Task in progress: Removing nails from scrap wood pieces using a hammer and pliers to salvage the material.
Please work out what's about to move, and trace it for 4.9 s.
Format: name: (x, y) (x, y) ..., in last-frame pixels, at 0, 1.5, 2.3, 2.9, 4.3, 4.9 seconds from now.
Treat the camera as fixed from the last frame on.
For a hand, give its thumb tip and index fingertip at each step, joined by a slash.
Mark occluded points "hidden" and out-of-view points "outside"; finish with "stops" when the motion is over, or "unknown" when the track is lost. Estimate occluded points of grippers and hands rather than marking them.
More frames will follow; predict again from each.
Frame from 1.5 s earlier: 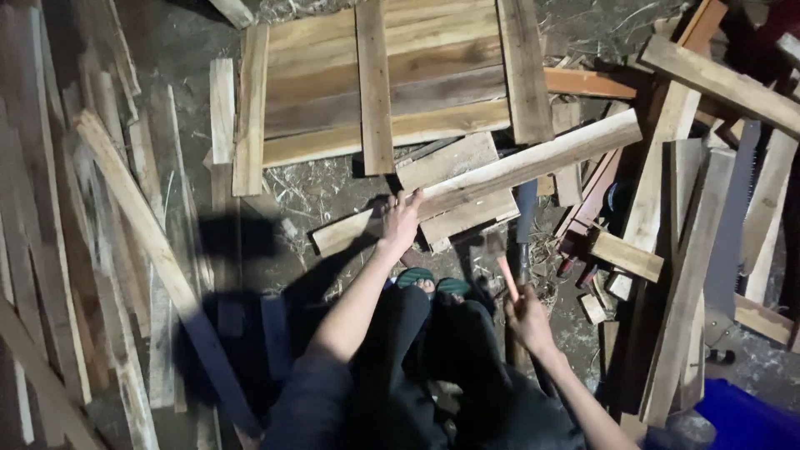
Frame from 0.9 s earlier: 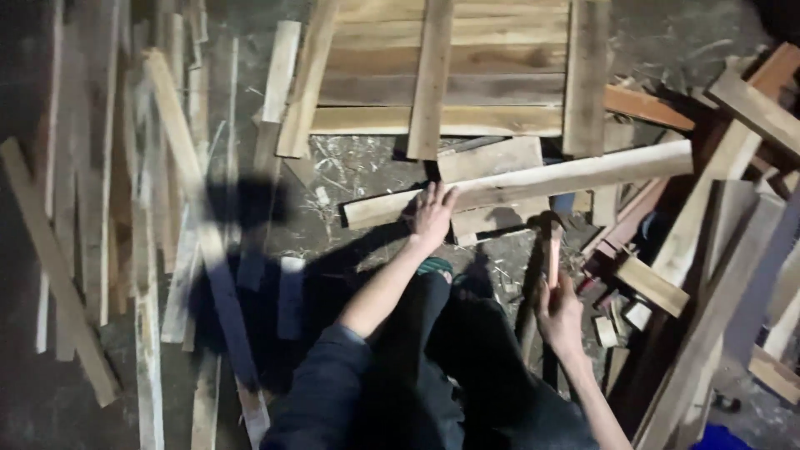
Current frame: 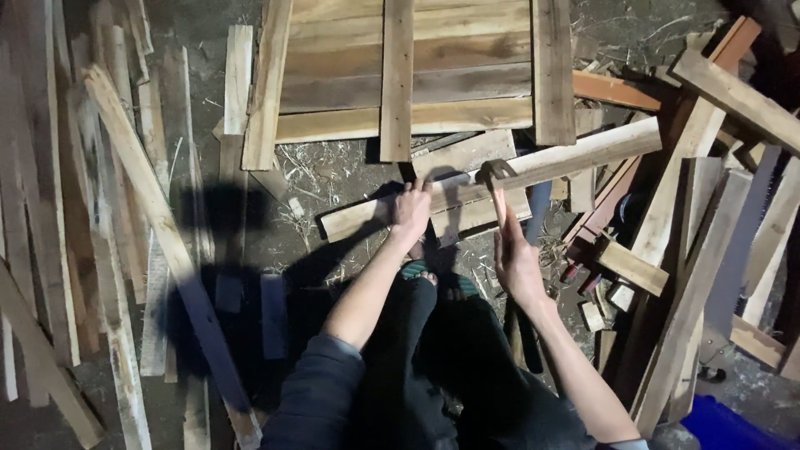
long pale wooden plank: (492, 180) (486, 185) (483, 188) (479, 190) (479, 206) (489, 191)
claw hammer with orange and black handle: (506, 225) (507, 230) (511, 232) (528, 237) (557, 293) (542, 288)
left hand: (423, 198)/(430, 184) (409, 212)/(428, 184) (410, 214)/(430, 185) (410, 209)/(433, 185) (428, 221)/(428, 227) (416, 223)/(435, 206)
right hand: (489, 240)/(496, 209) (494, 245)/(501, 217) (496, 244)/(504, 216) (518, 243)/(533, 211) (547, 305)/(556, 275) (530, 299)/(538, 269)

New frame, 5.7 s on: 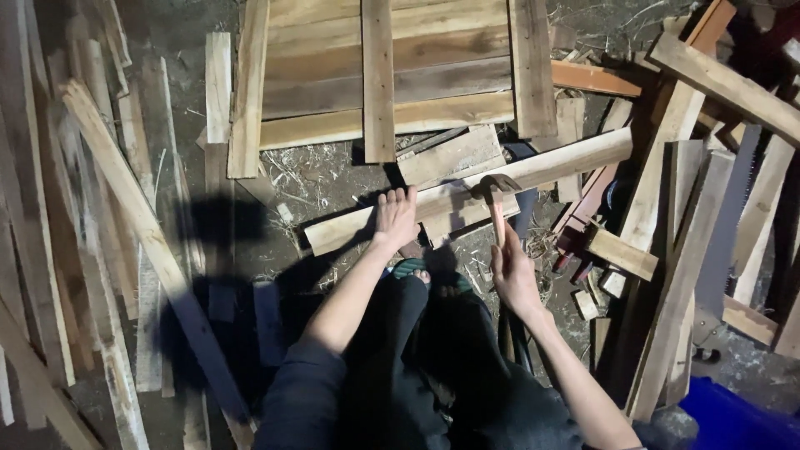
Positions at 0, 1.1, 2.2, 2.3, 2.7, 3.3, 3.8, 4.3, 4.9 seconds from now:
long pale wooden plank: (471, 191) (466, 190) (459, 187) (458, 192) (456, 186) stops
claw hammer with orange and black handle: (501, 240) (520, 234) (529, 237) (509, 234) (530, 239) (501, 237) (504, 232) (494, 237) (506, 221)
left hand: (413, 227)/(412, 190) (406, 200)/(409, 195) (403, 212)/(407, 196) (404, 217)/(407, 199) (400, 223)/(404, 197) (400, 224)/(402, 201) (400, 226)/(403, 201) (401, 228)/(404, 199) (408, 212)/(409, 189)
right hand: (491, 252)/(495, 225) (512, 238)/(507, 233) (516, 242)/(516, 220) (501, 247)/(497, 242) (518, 245)/(520, 222) (493, 243)/(490, 232) (494, 242)/(492, 228) (482, 243)/(480, 229) (505, 229)/(498, 218)

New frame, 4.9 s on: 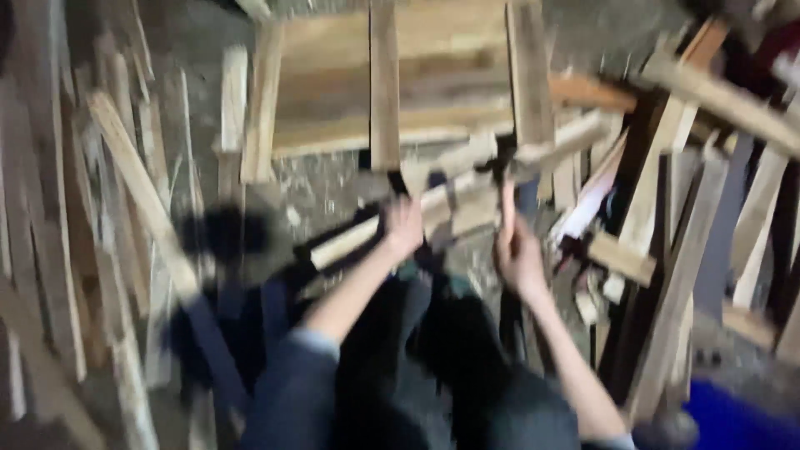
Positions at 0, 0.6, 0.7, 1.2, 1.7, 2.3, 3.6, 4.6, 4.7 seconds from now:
long pale wooden plank: (456, 190) (469, 205) (478, 193) (443, 203) (479, 223) (465, 228) (490, 228) (469, 204) (463, 199)
claw hammer with orange and black handle: (508, 222) (559, 335) (554, 343) (558, 354) (560, 351) (556, 343) hidden (550, 359) (550, 359)
left hand: (414, 217)/(415, 195) (410, 259)/(401, 236) (405, 267)/(410, 244) (388, 297)/(407, 267) (402, 311)/(412, 262) (404, 320)/(424, 287) (407, 314)/(419, 271) (410, 273)/(398, 237) (410, 268)/(396, 238)
right hand: (507, 230)/(500, 220) (557, 354)/(555, 325) (548, 358)/(555, 334) (556, 372)/(560, 343) (564, 364)/(564, 335) (553, 361)/(563, 328) (510, 247)/(512, 247) (553, 303)/(554, 301) (568, 337)/(567, 329)

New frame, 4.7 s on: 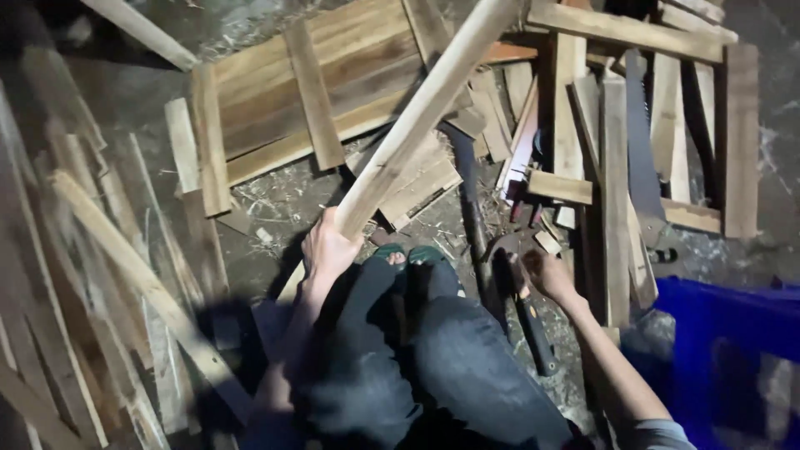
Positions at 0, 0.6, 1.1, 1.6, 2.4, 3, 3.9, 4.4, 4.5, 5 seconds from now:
long pale wooden plank: (388, 165) (383, 182) (377, 183) (371, 186) (378, 198) (369, 190) (370, 193) (365, 191) stops
red-handled pliers: (526, 207) (526, 207) (521, 206) (498, 210) (436, 205) (431, 194) (430, 201) (427, 199) (427, 199) (415, 192)
left hand: (358, 237)/(341, 216) (367, 243)/(348, 228) (364, 240)/(342, 214) (367, 232)/(340, 201) (349, 227)/(354, 234) (352, 226)/(350, 234) (352, 221)/(349, 227) stops
right hand: (528, 266)/(525, 260) (519, 212)/(549, 207) (509, 210)/(545, 202) (504, 239)/(501, 242) (448, 212)/(455, 214) (441, 208)/(441, 197) (444, 206)/(448, 208) (438, 208)/(444, 218) (435, 207)/(443, 218) (408, 199)/(427, 214)

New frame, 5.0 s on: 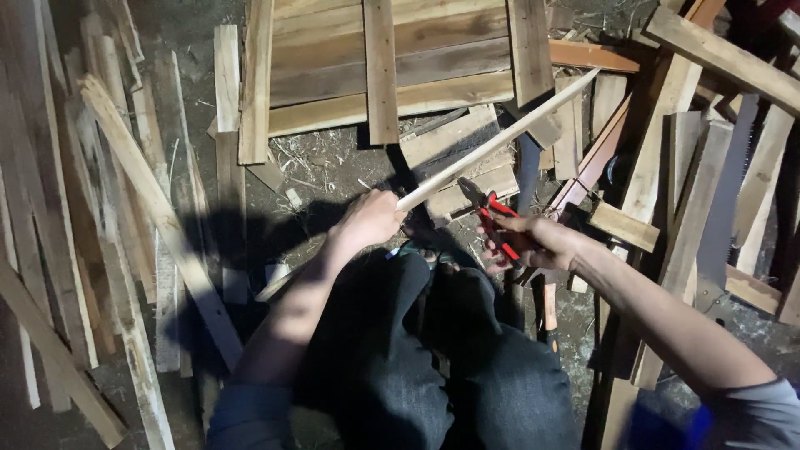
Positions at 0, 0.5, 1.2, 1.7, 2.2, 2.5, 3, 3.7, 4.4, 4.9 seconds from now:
long pale wooden plank: (426, 189) (425, 189) (428, 191) (439, 171) (451, 158) (456, 179) (454, 144) (447, 153) (451, 152) (455, 149)
red-handled pliers: (494, 216) (492, 208) (486, 209) (495, 201) (497, 223) (493, 247) (496, 203) (492, 209) (491, 212) (502, 202)
left hand: (403, 217)/(395, 221) (404, 217)/(396, 221) (407, 220)/(401, 227) (410, 218)/(401, 213) (372, 195)/(382, 168) (350, 178)/(379, 158) (389, 224)/(391, 195) (384, 236)/(385, 210) (357, 229)/(384, 194) (368, 227)/(389, 196)
right hand: (478, 217)/(495, 238) (488, 223)/(497, 231) (487, 214)/(486, 230) (492, 237)/(491, 217) (507, 231)/(495, 252) (511, 254)/(508, 282) (476, 238)/(483, 226) (491, 254)/(489, 230) (494, 246)/(487, 251) (509, 243)/(513, 190)

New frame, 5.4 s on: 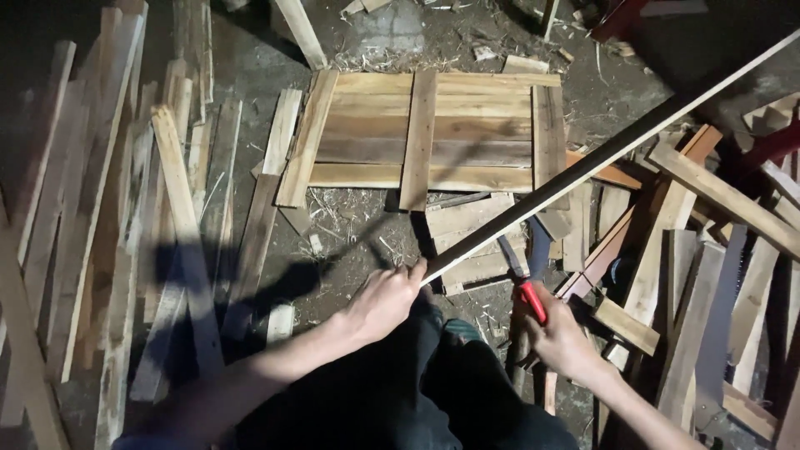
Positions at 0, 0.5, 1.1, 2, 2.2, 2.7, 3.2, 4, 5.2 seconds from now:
long pale wooden plank: (491, 231) (487, 237) (483, 226) (478, 232) (477, 231) (476, 228) (474, 220) (480, 214) (490, 219)
red-handled pliers: (526, 288) (520, 290) (517, 295) (511, 301) (511, 302) (512, 299) (515, 294) (510, 289) (512, 287)
left hand: (395, 284)/(426, 258) (404, 277)/(440, 244) (448, 260)/(431, 269) (433, 269)/(431, 288) (431, 269)/(429, 289) (431, 265)/(426, 284) (427, 256)/(426, 271) (429, 253)/(443, 248) (434, 256)/(446, 236)
right hand: (528, 322)/(527, 292) (525, 327)/(516, 325) (523, 315)/(481, 298) (511, 320)/(490, 340) (522, 319)/(506, 337) (513, 311)/(483, 320) (523, 312)/(486, 313) (512, 319)/(498, 316) (511, 306)/(519, 338)

